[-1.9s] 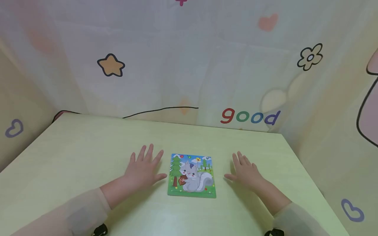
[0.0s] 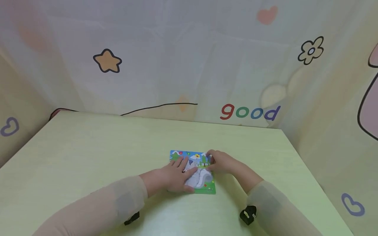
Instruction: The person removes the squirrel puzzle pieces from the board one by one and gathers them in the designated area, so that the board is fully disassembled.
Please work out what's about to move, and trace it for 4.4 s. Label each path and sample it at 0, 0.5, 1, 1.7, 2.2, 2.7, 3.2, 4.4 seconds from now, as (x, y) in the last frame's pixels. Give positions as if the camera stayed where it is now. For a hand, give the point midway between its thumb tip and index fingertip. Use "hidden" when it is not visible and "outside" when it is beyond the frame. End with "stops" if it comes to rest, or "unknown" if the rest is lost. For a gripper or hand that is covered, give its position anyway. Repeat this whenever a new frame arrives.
puzzle piece with small trees and yellow flower: (204, 159) (204, 160) (204, 160) (203, 159) (213, 158) (221, 159) (232, 161) (253, 163)
right hand: (207, 160) (207, 160) (207, 159) (206, 156) (215, 152) (224, 154) (234, 156) (254, 160)

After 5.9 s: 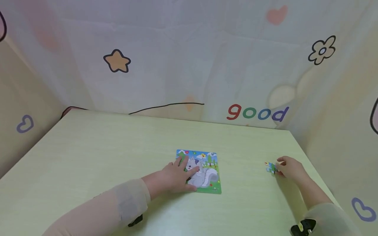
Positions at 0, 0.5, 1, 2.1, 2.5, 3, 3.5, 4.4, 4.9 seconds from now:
puzzle piece with blue sky and squirrel ear: (196, 157) (196, 157) (196, 157) (196, 157) (197, 157) (199, 156) (211, 156) (238, 157) (248, 158)
right hand: (272, 161) (243, 156) (223, 156) (205, 157) (205, 155) (206, 151) (219, 152) (243, 155) (253, 155)

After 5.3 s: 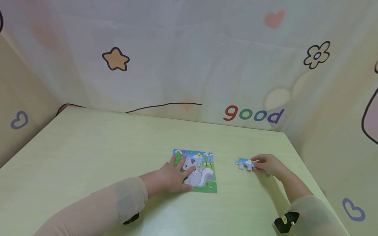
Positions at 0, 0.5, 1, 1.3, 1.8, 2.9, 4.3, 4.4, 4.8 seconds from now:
puzzle piece with large green treetop: (180, 155) (180, 155) (180, 155) (180, 155) (180, 155) (180, 155) (184, 156) (186, 156) (191, 155)
right hand: (250, 160) (251, 161) (253, 161) (252, 158) (223, 156) (189, 154) (191, 149) (192, 149) (196, 149)

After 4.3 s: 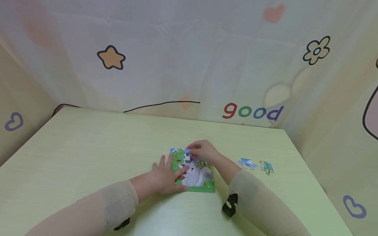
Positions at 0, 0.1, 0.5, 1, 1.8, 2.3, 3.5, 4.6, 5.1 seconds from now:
puzzle piece with large green treetop: (182, 155) (185, 155) (190, 154) (196, 154) (207, 154) (213, 153) (227, 161) stops
right hand: (190, 148) (191, 148) (195, 148) (201, 148) (212, 147) (218, 147) (229, 154) (225, 154) (210, 163)

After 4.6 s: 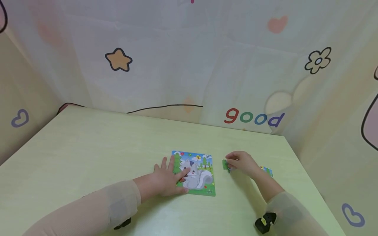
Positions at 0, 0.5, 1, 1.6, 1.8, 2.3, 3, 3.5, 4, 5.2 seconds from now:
right hand: (225, 157) (210, 165) (207, 169) (209, 169) (209, 168) (208, 169) (209, 168) (208, 169) (208, 168) (211, 166)

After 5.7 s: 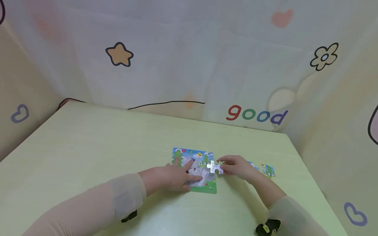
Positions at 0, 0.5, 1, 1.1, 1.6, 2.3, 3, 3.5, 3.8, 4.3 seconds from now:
puzzle piece with white squirrel tail: (216, 167) (230, 170) (242, 173) (245, 174) (257, 178) (270, 184) (273, 189) (273, 190) (274, 189) hidden
right hand: (218, 161) (232, 163) (243, 166) (246, 167) (258, 171) (269, 176) (274, 183) (274, 182) (275, 181) (241, 171)

